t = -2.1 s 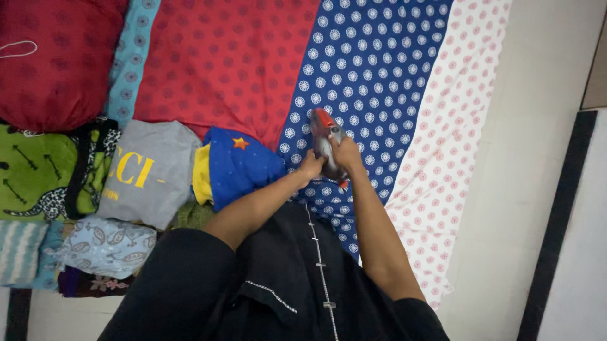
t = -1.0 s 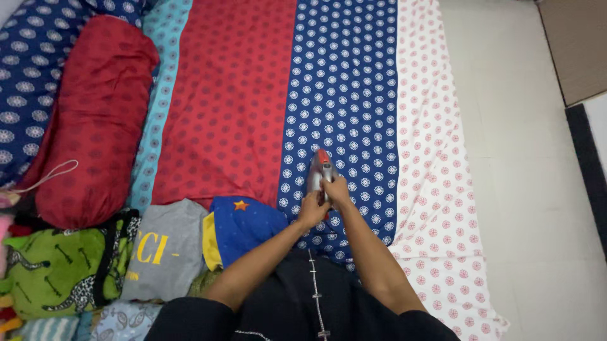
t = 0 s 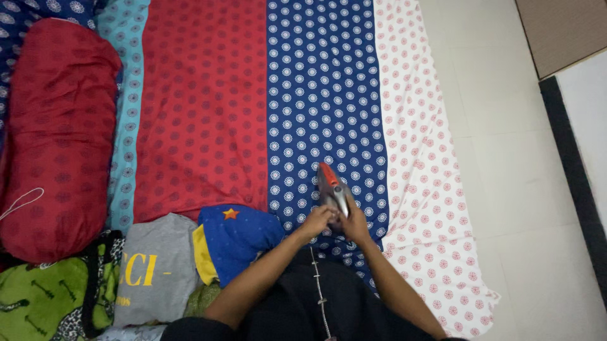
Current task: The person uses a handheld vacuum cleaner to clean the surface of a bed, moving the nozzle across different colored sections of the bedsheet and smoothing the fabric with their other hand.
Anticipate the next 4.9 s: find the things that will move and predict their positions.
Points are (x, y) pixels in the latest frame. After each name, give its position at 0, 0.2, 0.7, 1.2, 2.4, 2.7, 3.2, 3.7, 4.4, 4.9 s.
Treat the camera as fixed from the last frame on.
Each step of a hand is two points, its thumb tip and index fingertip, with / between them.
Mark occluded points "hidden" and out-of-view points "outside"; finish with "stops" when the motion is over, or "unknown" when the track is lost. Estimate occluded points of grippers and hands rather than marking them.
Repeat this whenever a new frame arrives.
grey and orange handheld vacuum cleaner: (333, 194) (338, 177) (344, 180) (345, 203) (357, 212) (359, 220) (338, 175) (333, 150) (360, 208) (367, 198)
left hand: (331, 213)/(337, 212) (311, 213)/(315, 211) (264, 208)/(263, 206) (269, 218)/(269, 214) (269, 225)/(266, 219) (268, 224)/(266, 220) (266, 228)/(264, 224) (263, 231)/(260, 227) (278, 223)/(273, 214) (289, 212)/(285, 200)
right hand: (340, 215)/(348, 195) (344, 185)/(351, 167) (351, 186)/(355, 172) (355, 214)/(362, 212) (370, 225)/(375, 218) (373, 233)/(380, 225) (343, 187)/(351, 179) (340, 158)/(347, 150) (379, 224)/(382, 219) (382, 215)/(385, 207)

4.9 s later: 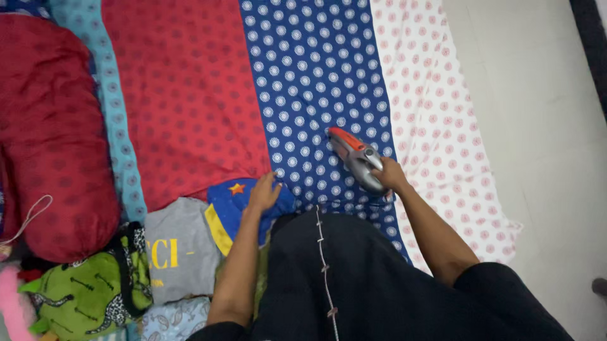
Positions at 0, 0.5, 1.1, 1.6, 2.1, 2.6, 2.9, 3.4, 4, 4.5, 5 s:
grey and orange handheld vacuum cleaner: (357, 159) (338, 145) (367, 182) (333, 132) (362, 164) (356, 165) (351, 137) (349, 165) (344, 160) (324, 130) (337, 163)
left hand: (279, 186)/(274, 175) (281, 172)/(277, 160) (283, 160)/(280, 149) (265, 162)/(261, 153) (260, 160)/(258, 153) (260, 163)/(260, 157) (259, 166)/(259, 160) (259, 168)/(258, 162) (258, 167)/(258, 161) (267, 155)/(266, 150) (267, 161)/(266, 156)
right hand: (374, 173)/(376, 165) (342, 157)/(350, 148) (377, 195)/(380, 186) (338, 140)/(340, 134) (372, 171)/(376, 167) (361, 172)/(372, 175) (354, 139)/(364, 141) (352, 175)/(362, 175) (350, 163)/(361, 168) (324, 129)/(337, 132) (338, 174)/(350, 171)

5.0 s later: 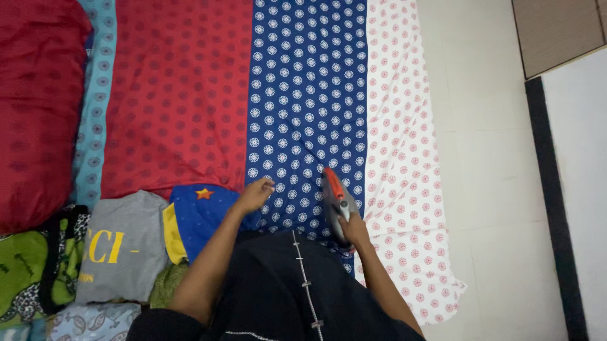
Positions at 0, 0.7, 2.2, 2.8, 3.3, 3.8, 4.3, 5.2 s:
grey and orange handheld vacuum cleaner: (339, 205) (327, 171) (325, 156) (322, 194) (308, 193) (281, 173) (284, 159) (251, 179)
left hand: (273, 189)/(273, 183) (276, 200)/(276, 195) (266, 202)/(265, 197) (273, 201)/(271, 192) (313, 199)/(316, 204) (280, 164)/(278, 174) (287, 147)/(279, 163) (250, 160)/(240, 173)
right hand: (338, 216)/(349, 215) (323, 171)/(335, 168) (324, 156)/(335, 147) (325, 203)/(336, 199) (303, 213)/(301, 203) (318, 212)/(318, 207) (335, 213)/(336, 210) (330, 219)/(333, 220)

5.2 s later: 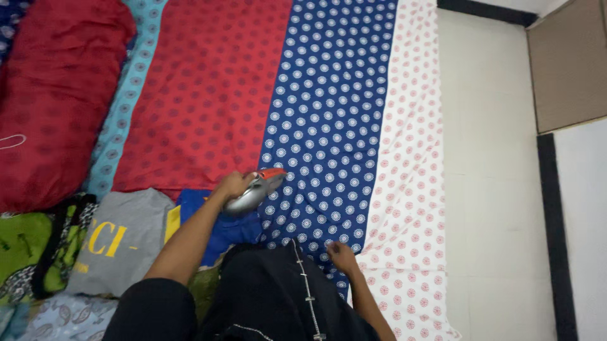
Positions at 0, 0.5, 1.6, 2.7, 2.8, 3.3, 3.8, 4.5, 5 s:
grey and orange handheld vacuum cleaner: (253, 192) (287, 168) (269, 185) (246, 206) (248, 202) (287, 181) (262, 174) (226, 193) (249, 167)
left hand: (255, 174)/(243, 185) (286, 152)/(275, 162) (268, 172)/(259, 180) (247, 187)/(235, 205) (249, 186)/(236, 199) (294, 167)/(286, 169) (261, 156)/(249, 166) (222, 176)/(215, 188) (245, 153)/(247, 171)
right hand: (326, 244)/(328, 245) (336, 250)/(336, 253) (336, 249)/(335, 254) (343, 215)/(346, 206) (342, 223)/(345, 215) (338, 253)/(341, 247) (339, 252)/(340, 248) (326, 259)/(327, 254) (328, 261)/(328, 258)

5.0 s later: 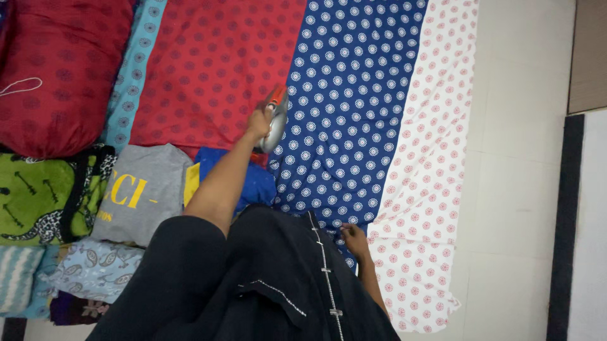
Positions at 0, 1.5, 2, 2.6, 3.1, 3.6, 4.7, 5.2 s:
grey and orange handheld vacuum cleaner: (272, 121) (271, 139) (259, 179) (293, 130) (300, 141) (281, 174) (299, 160) (283, 174)
left hand: (270, 106)/(269, 126) (271, 126)/(267, 127) (258, 167)/(253, 163) (307, 124)/(298, 127) (311, 135)/(305, 136) (288, 160)/(282, 168) (312, 153)/(306, 151) (293, 161)/(286, 167)
right hand: (340, 225)/(340, 222) (342, 210)/(344, 207) (348, 177)/(351, 167) (341, 210)/(345, 203) (352, 193)/(357, 185) (349, 197)/(353, 188) (353, 197)/(350, 195) (342, 191)/(342, 186)

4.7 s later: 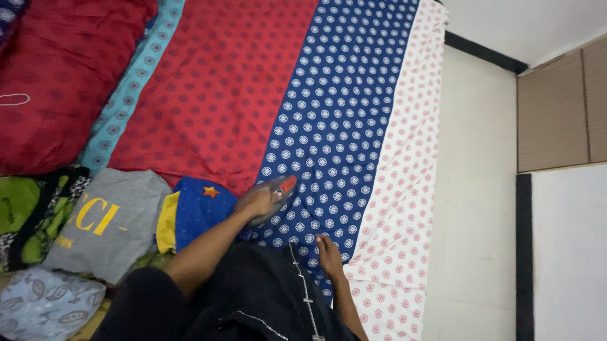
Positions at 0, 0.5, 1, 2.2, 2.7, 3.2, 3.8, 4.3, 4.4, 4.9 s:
grey and orange handheld vacuum cleaner: (267, 199) (250, 212) (289, 189) (308, 234) (308, 235) (302, 196) (313, 245) (323, 197) (324, 195) (336, 232)
left hand: (280, 192)/(275, 190) (261, 199)/(253, 205) (290, 170)/(291, 183) (303, 214)/(299, 219) (251, 210)/(245, 218) (259, 210)/(255, 213) (259, 207)/(256, 210) (257, 184)/(256, 172) (256, 179)/(255, 167) (248, 184)/(248, 173)
right hand: (319, 238)/(317, 236) (308, 232)/(309, 226) (311, 243)/(310, 237) (313, 242)/(319, 245) (311, 243)/(320, 252) (304, 199)/(312, 209) (314, 257)/(320, 268) (325, 196)/(336, 207) (326, 193)/(339, 204) (338, 234)/(348, 245)

